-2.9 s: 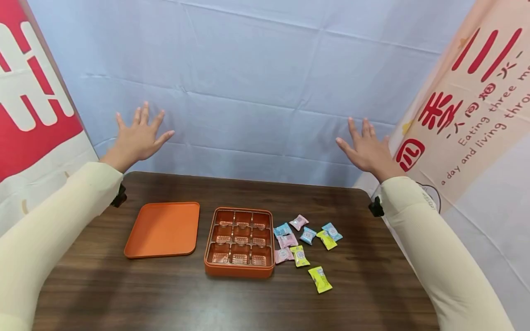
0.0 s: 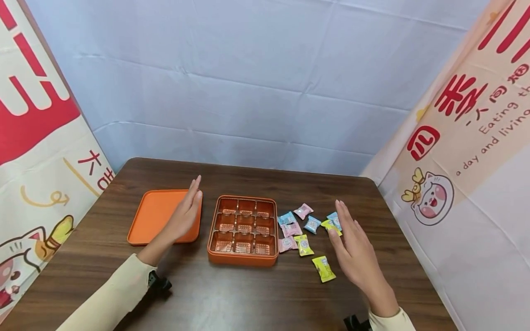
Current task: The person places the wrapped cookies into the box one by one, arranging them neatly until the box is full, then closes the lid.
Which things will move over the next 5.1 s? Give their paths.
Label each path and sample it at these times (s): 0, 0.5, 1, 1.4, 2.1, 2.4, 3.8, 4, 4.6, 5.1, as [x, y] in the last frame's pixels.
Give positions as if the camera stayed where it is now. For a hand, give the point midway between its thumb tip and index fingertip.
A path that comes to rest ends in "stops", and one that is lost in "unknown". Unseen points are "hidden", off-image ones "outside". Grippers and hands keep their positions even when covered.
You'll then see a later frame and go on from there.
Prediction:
yellow wrapped cookie: [324, 268] [324, 268] [324, 268] [324, 268] [324, 268] [324, 268] [322, 266] [323, 266] [326, 259] [326, 252]
left hand: [208, 183] [216, 192] [221, 203] [224, 207] [226, 211] stops
right hand: [339, 215] [339, 233] [329, 253] [330, 260] [330, 269] [331, 270] [329, 263] [328, 265] [331, 257] [332, 248]

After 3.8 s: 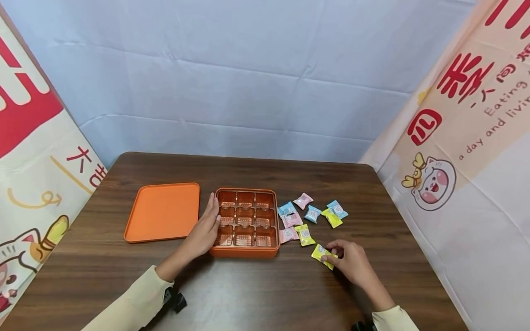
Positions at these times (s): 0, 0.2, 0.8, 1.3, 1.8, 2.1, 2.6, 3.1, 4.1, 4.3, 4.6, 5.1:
yellow wrapped cookie: [324, 257] [325, 257] [327, 249] [327, 242] [322, 234] [319, 231] [316, 222] [308, 215] [291, 203] [288, 200] [283, 198] [269, 198]
right hand: [330, 254] [330, 255] [333, 247] [334, 238] [333, 232] [329, 230] [327, 222] [320, 215] [305, 202] [301, 200] [295, 198] [282, 196]

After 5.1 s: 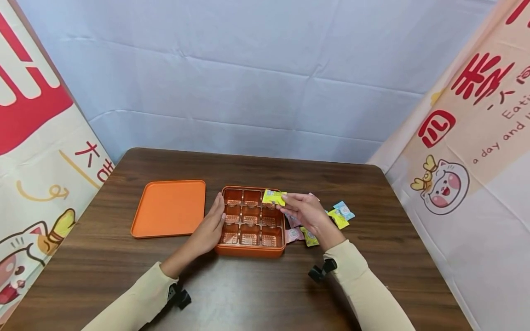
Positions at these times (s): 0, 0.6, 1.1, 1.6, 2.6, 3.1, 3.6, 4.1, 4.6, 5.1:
yellow wrapped cookie: [275, 198] [263, 195] [252, 193] [246, 194] [237, 195] [235, 195] [234, 200] stops
right hand: [288, 196] [276, 193] [265, 191] [257, 192] [248, 190] [247, 191] [246, 192] [249, 191] [260, 187] [267, 190]

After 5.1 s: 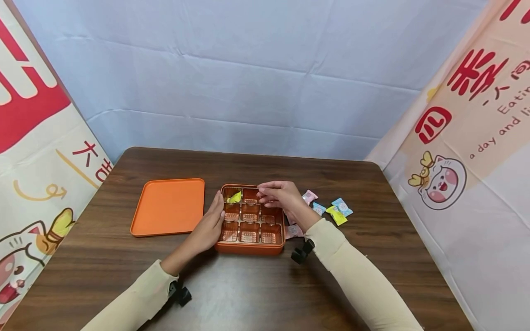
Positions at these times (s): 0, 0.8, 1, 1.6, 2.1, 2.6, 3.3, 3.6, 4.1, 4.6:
right hand: [266, 187] [278, 194] [281, 197] [287, 205] [291, 217] [295, 224] [299, 232] stops

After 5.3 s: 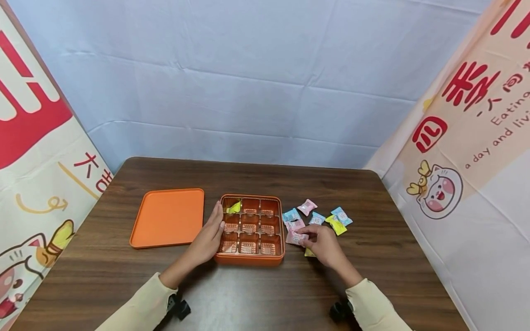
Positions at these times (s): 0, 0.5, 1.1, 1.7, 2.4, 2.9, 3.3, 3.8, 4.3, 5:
pink wrapped cookie: [296, 238] [297, 238] [298, 239] [299, 238] [299, 233] [298, 231] [295, 229] [290, 226] [284, 223] [273, 221]
right hand: [304, 238] [306, 237] [307, 236] [310, 236] [311, 234] [313, 232] [310, 229] [305, 226] [299, 222] [287, 220]

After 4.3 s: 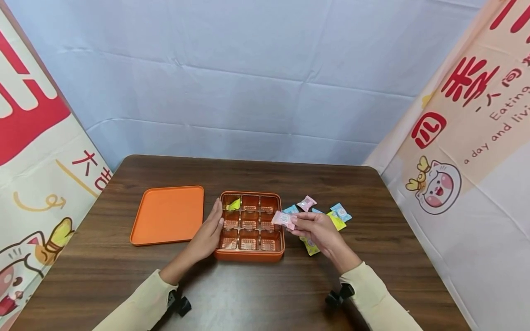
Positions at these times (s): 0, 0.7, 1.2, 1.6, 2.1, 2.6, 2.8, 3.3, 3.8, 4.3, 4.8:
pink wrapped cookie: [284, 220] [273, 218] [266, 218] [258, 218] [252, 217] [244, 216] [242, 216] [239, 217] [235, 218] stops
right hand: [299, 219] [287, 216] [279, 216] [273, 216] [265, 213] [258, 212] [256, 212] [251, 212] [247, 213] stops

